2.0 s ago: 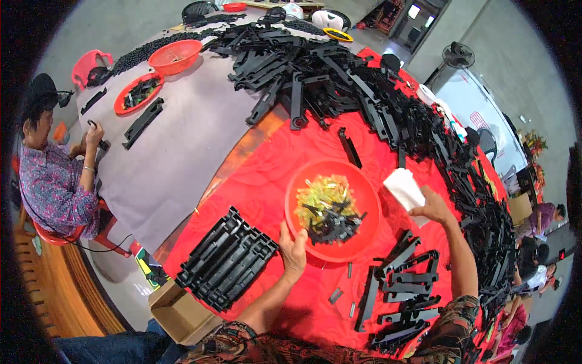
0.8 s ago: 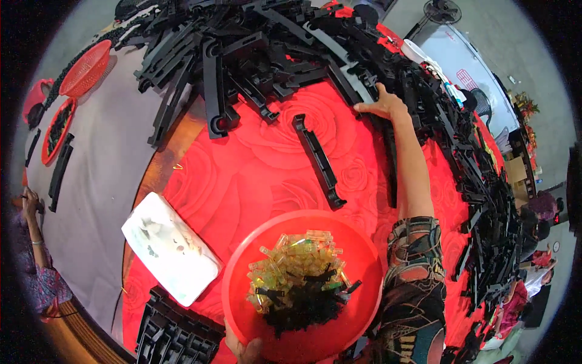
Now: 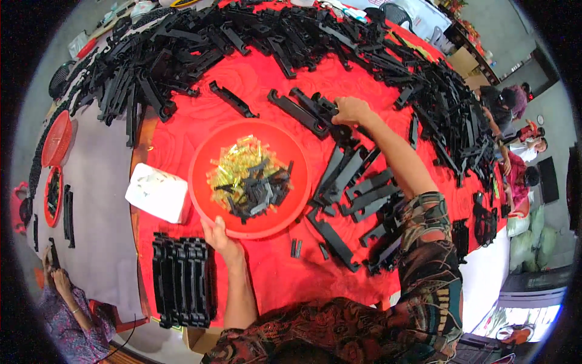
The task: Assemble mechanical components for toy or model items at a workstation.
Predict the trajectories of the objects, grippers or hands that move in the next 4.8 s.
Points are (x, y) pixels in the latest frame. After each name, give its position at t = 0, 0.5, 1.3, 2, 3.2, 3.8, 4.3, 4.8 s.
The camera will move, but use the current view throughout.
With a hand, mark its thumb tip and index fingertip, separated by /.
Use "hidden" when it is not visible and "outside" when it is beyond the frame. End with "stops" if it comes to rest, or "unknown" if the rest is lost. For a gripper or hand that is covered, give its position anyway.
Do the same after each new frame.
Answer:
large red bowl of yellow and black parts: (250, 178) (247, 175) (249, 179) (251, 172) (236, 171) (232, 166) (233, 163) (251, 172)
small bunch of long black plastic parts: (314, 114) (311, 117) (307, 109) (342, 155) (354, 194) (349, 187) stops
left hand: (217, 217)/(207, 204) (209, 212)/(205, 201) (215, 215)/(208, 201) (212, 207)/(208, 196) (198, 206)/(194, 194) (194, 201)/(193, 190) (193, 197)/(197, 185) (237, 228)/(233, 219)
right hand: (334, 121)/(339, 107) (319, 123)/(343, 100) (306, 114)/(318, 94) (329, 126)/(342, 122) (344, 188)/(349, 175) (379, 250)/(382, 241) (347, 300)/(348, 294) (336, 307)/(335, 302)

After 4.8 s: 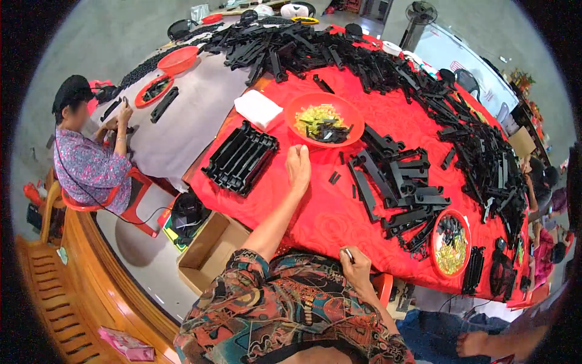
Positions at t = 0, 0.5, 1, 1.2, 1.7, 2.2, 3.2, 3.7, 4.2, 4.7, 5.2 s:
bunch of long black plastic parts: hidden hidden (465, 167) (465, 167) (459, 168) (456, 164) (445, 159) (429, 139) (377, 147) (385, 150) hidden
left hand: (299, 148)/(297, 148) (391, 185)/(392, 182) (436, 181)/(434, 179) (432, 157)/(431, 151) (438, 137)/(428, 123) (454, 157)/(448, 155) (451, 155)/(443, 150) (445, 132)/(441, 133) (388, 129)/(374, 133) (429, 132)/(418, 119) (455, 150)/(448, 136)
right hand: (342, 254)/(344, 249) (415, 225)/(404, 225) (471, 198)/(464, 206) (478, 202)/(478, 210) (478, 181)/(481, 194) (463, 167)/(467, 177) (448, 163)/(453, 164) (438, 139)/(435, 141) (401, 144)/(403, 138) (488, 223)/(489, 232) (472, 189)/(473, 201)

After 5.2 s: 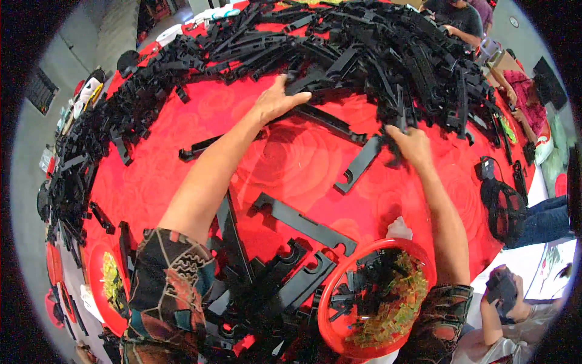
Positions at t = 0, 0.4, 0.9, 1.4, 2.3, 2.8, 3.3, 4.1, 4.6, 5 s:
large red bowl of yellow and black parts: (110, 286) (110, 286) (110, 286) (110, 286) (114, 288) (119, 271) (118, 268) (119, 263) (119, 258) (121, 258)
bunch of long black plastic parts: (346, 105) (316, 139) (305, 140) (187, 144) (145, 305) stops
long black plastic bracket: hidden hidden hidden hidden outside outside outside outside (234, 349) (206, 333)
left hand: (308, 96)/(286, 78) (268, 129)/(261, 138) (304, 111)/(290, 104) (173, 87)/(185, 91) (145, 326)/(134, 322) (140, 306)/(136, 302) (133, 301)/(132, 301) (139, 297)/(132, 295) (136, 294)/(132, 293) (137, 293)/(136, 291)
right hand: (389, 128)/(403, 138) (348, 123)/(357, 138) (306, 114)/(309, 122) (157, 109)/(169, 115) (155, 289)/(159, 266) outside (217, 350)/(225, 335) (221, 362)/(223, 354) (241, 356)/(225, 350) (218, 331)/(203, 329)

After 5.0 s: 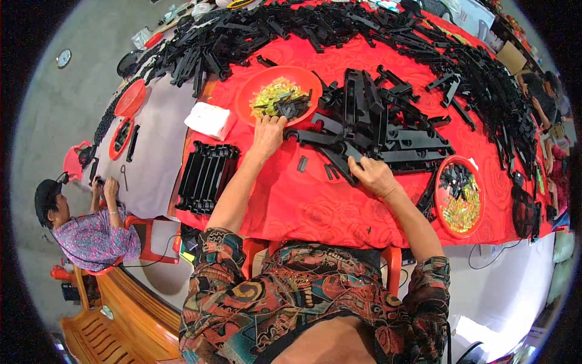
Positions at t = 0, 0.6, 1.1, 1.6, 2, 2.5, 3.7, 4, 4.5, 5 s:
large red bowl of yellow and black parts: (279, 97) (277, 87) (278, 78) (274, 81) (275, 85) (260, 100) (329, 194) (341, 186) (347, 193) (352, 185)
long black plastic bracket: (350, 167) (362, 169) (362, 169) (342, 142) (338, 133) (345, 144) hidden hidden hidden hidden
slim metal hand tool: hidden hidden hidden hidden hidden hidden (422, 219) (418, 205) hidden hidden
left hand: (279, 126)/(280, 124) (276, 113)/(276, 111) (309, 100)/(298, 85) (286, 107)/(287, 104) (283, 126)/(278, 124) (265, 152)/(257, 146) (310, 238)/(312, 235) (332, 235)/(332, 232) (342, 245)/(343, 240) (352, 238)/(354, 233)
right hand: (359, 170)/(353, 160) (421, 111)/(421, 106) (369, 117)/(370, 103) (343, 161)/(333, 147) (334, 144)/(331, 127) (308, 169)/(315, 162) (415, 216)/(419, 220) (414, 201)/(417, 205) (408, 172)/(416, 169) (401, 154)/(415, 127)

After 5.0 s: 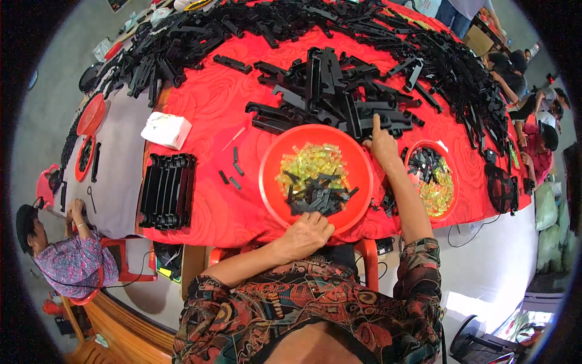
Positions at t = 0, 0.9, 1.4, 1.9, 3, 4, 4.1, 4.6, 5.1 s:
large red bowl of yellow and black parts: (316, 180) (327, 172) (332, 169) (337, 170) (348, 160) stops
slim metal hand tool: hidden (390, 164) (350, 221) (367, 212) (411, 184) (307, 243) (325, 237) (329, 221) (329, 218)
small black plastic strip: hidden hidden hidden hidden hidden (291, 197) (298, 205) (310, 229) (306, 222)
left hand: (322, 235)/(323, 230) (346, 231)/(346, 221) (256, 242)/(251, 216) (259, 229)/(254, 208) (311, 181)/(307, 170) (288, 203)/(280, 202) (293, 214)/(290, 209) (306, 234)/(307, 225) (304, 225)/(299, 223)
right hand: (366, 143)/(379, 115) (375, 159)/(379, 149) (357, 221)/(357, 216) (370, 216)/(372, 209) (409, 187)/(408, 175) (311, 244)/(305, 235) (317, 234)/(318, 224) (320, 227)/(318, 225) (317, 221)/(317, 216)

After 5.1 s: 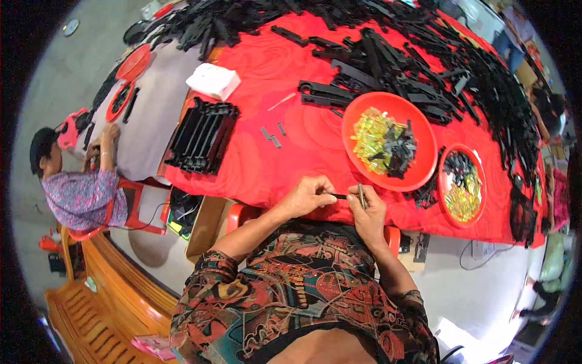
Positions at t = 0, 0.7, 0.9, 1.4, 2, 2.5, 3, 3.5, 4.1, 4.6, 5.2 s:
slim metal hand tool: (362, 196) (333, 181) (339, 184) (342, 182) (331, 158) (338, 155) (331, 160) (335, 163) (332, 165) (336, 168) (337, 174)
small black plastic strip: (338, 196) (319, 188) (326, 190) (326, 191) (317, 169) (322, 166) (320, 169) (322, 172) (322, 173) stops
left hand: (335, 198)/(330, 195) (312, 187)/(306, 187) (321, 192)/(313, 191) (289, 176)/(280, 175) (308, 168)/(312, 167) (313, 171)/(310, 178) (316, 176)/(309, 180) (313, 172)/(310, 173) stops
right hand: (350, 197)/(351, 191) (325, 187)/(326, 187) (328, 193)/(330, 191) (336, 185)/(337, 186) (323, 166)/(327, 166) (332, 166)/(335, 164) (325, 170)/(328, 166) (329, 173)/(332, 173) (327, 175)/(329, 170) (329, 177)/(332, 174) (328, 178)/(331, 175)

